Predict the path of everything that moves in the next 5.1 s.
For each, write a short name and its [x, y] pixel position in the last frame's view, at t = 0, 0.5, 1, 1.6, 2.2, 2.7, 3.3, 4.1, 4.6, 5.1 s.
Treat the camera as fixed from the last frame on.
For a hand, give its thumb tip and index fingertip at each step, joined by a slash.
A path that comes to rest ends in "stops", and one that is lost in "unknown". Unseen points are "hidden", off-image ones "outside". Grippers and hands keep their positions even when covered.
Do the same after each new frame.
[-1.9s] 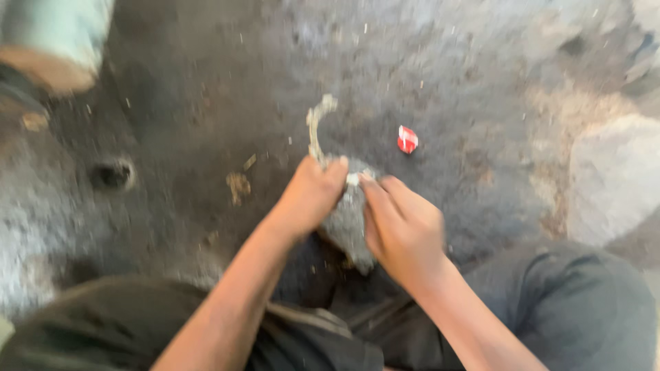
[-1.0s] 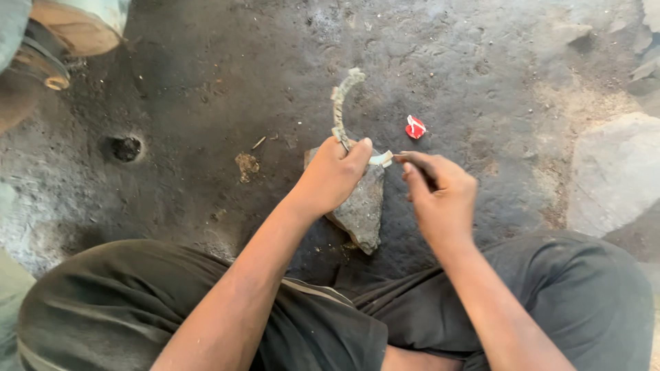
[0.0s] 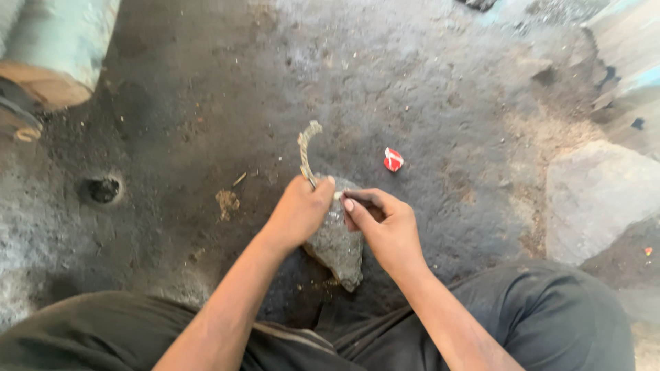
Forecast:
curved metal clutch plate piece: [306, 170] [318, 173] [314, 165] [325, 171] [314, 167] [318, 168] [315, 169] [326, 133] [336, 124] [324, 149]
small piece of reddish sandpaper: [346, 196] [366, 217] [377, 208] [375, 218] [404, 199] [379, 192] [389, 190] [420, 156] [399, 162] [387, 190]
left hand: [328, 181]/[326, 203] [349, 184]/[353, 208] [352, 180]/[356, 199] [359, 182]/[364, 200] [353, 174]/[339, 208] [354, 175]/[350, 207] [352, 176]/[349, 206] [367, 139]/[357, 173] [369, 130]/[369, 162] [359, 153]/[349, 187]
right hand: [347, 203]/[344, 196] [365, 197]/[361, 196] [378, 189]/[364, 190] [372, 193]/[377, 204] [409, 182]/[403, 195] [383, 187]/[382, 194] [384, 182]/[390, 197] [426, 142]/[432, 166] [403, 150]/[407, 167] [392, 178]/[391, 186]

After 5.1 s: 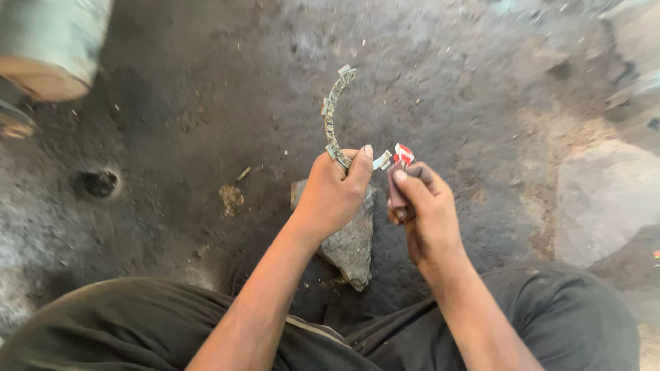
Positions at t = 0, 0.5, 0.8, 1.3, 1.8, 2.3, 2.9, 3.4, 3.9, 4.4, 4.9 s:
curved metal clutch plate piece: [332, 143] [343, 167] [341, 171] [333, 164] [329, 158] [326, 160] [329, 158] [342, 171] [330, 161] [333, 163] [328, 162]
small piece of reddish sandpaper: [396, 187] [399, 191] [405, 189] [386, 204] [388, 194] [391, 192] [376, 208] [402, 196] [395, 200] [390, 200] [389, 198]
left hand: [369, 148]/[357, 183] [374, 174]/[366, 202] [375, 178]/[367, 208] [370, 173]/[373, 200] [365, 168]/[366, 197] [360, 170]/[358, 201] [369, 167]/[373, 196] [380, 181]/[371, 214] [372, 166]/[365, 201] [372, 171]/[371, 202] [368, 174]/[369, 205]
right hand: [402, 174]/[400, 182] [399, 180]/[404, 198] [405, 175]/[412, 197] [391, 178]/[400, 196] [394, 173]/[398, 194] [392, 174]/[396, 189] [382, 188]/[387, 205] [409, 176]/[412, 196] [395, 181]/[402, 198] [396, 175]/[403, 194] [395, 177]/[399, 192]

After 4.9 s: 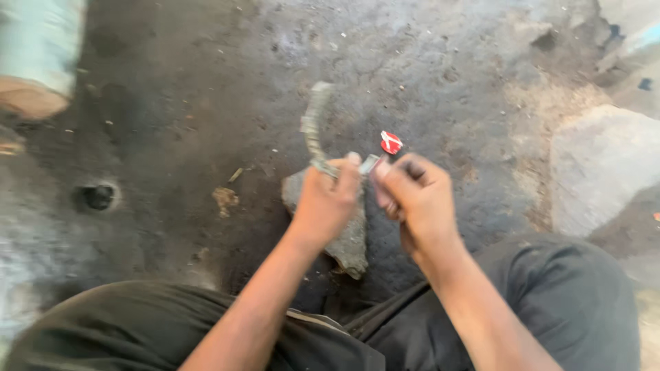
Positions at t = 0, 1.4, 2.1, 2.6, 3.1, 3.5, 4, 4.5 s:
curved metal clutch plate piece: [317, 156] [326, 159] [322, 165] [338, 165] [345, 178] [311, 158] [326, 168] [331, 165]
small piece of reddish sandpaper: [381, 185] [376, 188] [398, 172] [421, 170] [409, 168] [397, 176] [380, 191] [386, 187]
left hand: [357, 164]/[361, 195] [358, 166]/[357, 195] [363, 171]/[363, 203] [382, 182]/[387, 202] [385, 174]/[380, 202] [357, 155]/[359, 191] [367, 165]/[376, 198] [373, 168]/[382, 199]
right hand: [385, 165]/[390, 178] [383, 164]/[392, 181] [400, 165]/[408, 183] [420, 152]/[427, 173] [416, 145]/[422, 167] [406, 162]/[407, 176] [389, 166]/[396, 185] [396, 168]/[404, 188]

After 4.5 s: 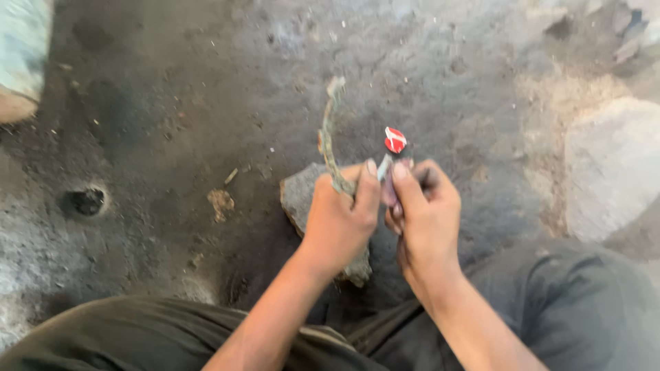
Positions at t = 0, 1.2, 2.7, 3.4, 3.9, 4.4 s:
curved metal clutch plate piece: [331, 166] [331, 167] [298, 186] [331, 208] [343, 210] [356, 207]
small piece of reddish sandpaper: [390, 188] [401, 198] [386, 180] [385, 185] [359, 203] hidden
left hand: [376, 169]/[386, 202] [377, 170]/[377, 206] [336, 203]/[310, 215] [322, 216]/[325, 141] [348, 217]/[308, 149] [356, 216]/[322, 156]
right hand: [401, 167]/[409, 189] [402, 173]/[407, 195] [388, 165]/[395, 181] [385, 170]/[387, 186] [356, 194]/[358, 206] [365, 194]/[376, 201]

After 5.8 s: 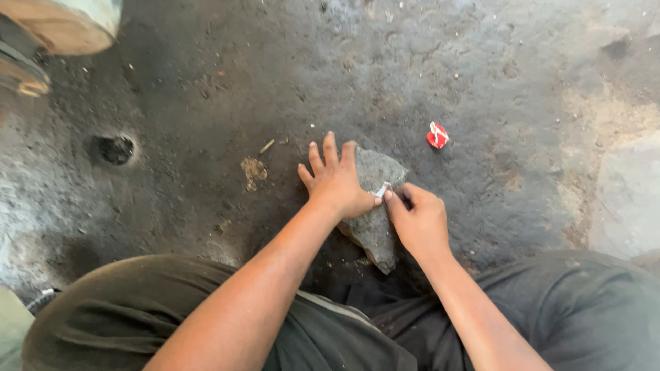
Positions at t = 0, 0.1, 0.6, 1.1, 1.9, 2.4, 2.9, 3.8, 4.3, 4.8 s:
right hand: [388, 193]/[398, 199] [388, 185]/[398, 192] [385, 181]/[394, 184] [384, 182]/[395, 187] [392, 176]/[403, 185] [389, 185]/[397, 195] [388, 183]/[398, 192] [382, 177]/[392, 186] [386, 176]/[394, 184] [382, 181]/[393, 190]

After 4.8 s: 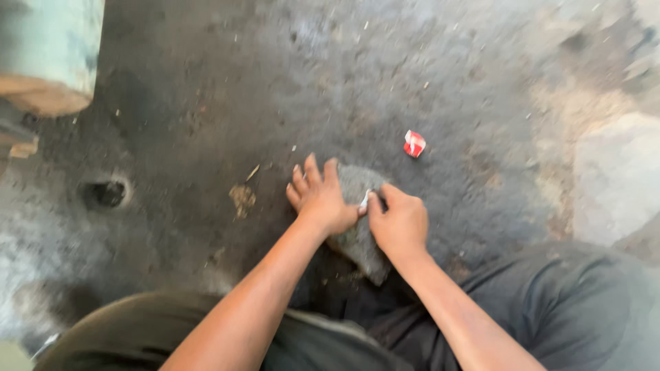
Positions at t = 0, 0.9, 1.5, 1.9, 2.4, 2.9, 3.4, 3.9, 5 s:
small piece of reddish sandpaper: hidden hidden hidden hidden [396, 193] [381, 207] hidden hidden hidden
left hand: [365, 213]/[327, 161] [363, 213]/[328, 160] [363, 212]/[330, 159] [361, 215]/[328, 160] [365, 221]/[329, 155] [368, 225]/[366, 145] [371, 225]/[371, 165] [370, 226]/[369, 166] [367, 226]/[363, 160]
right hand: [370, 193]/[382, 201] [369, 195]/[379, 202] [372, 191]/[383, 198] [385, 179]/[395, 192] [398, 185]/[406, 190] [383, 210]/[388, 210] [381, 204]/[383, 214] [382, 201]/[387, 206] [410, 179]/[410, 186]

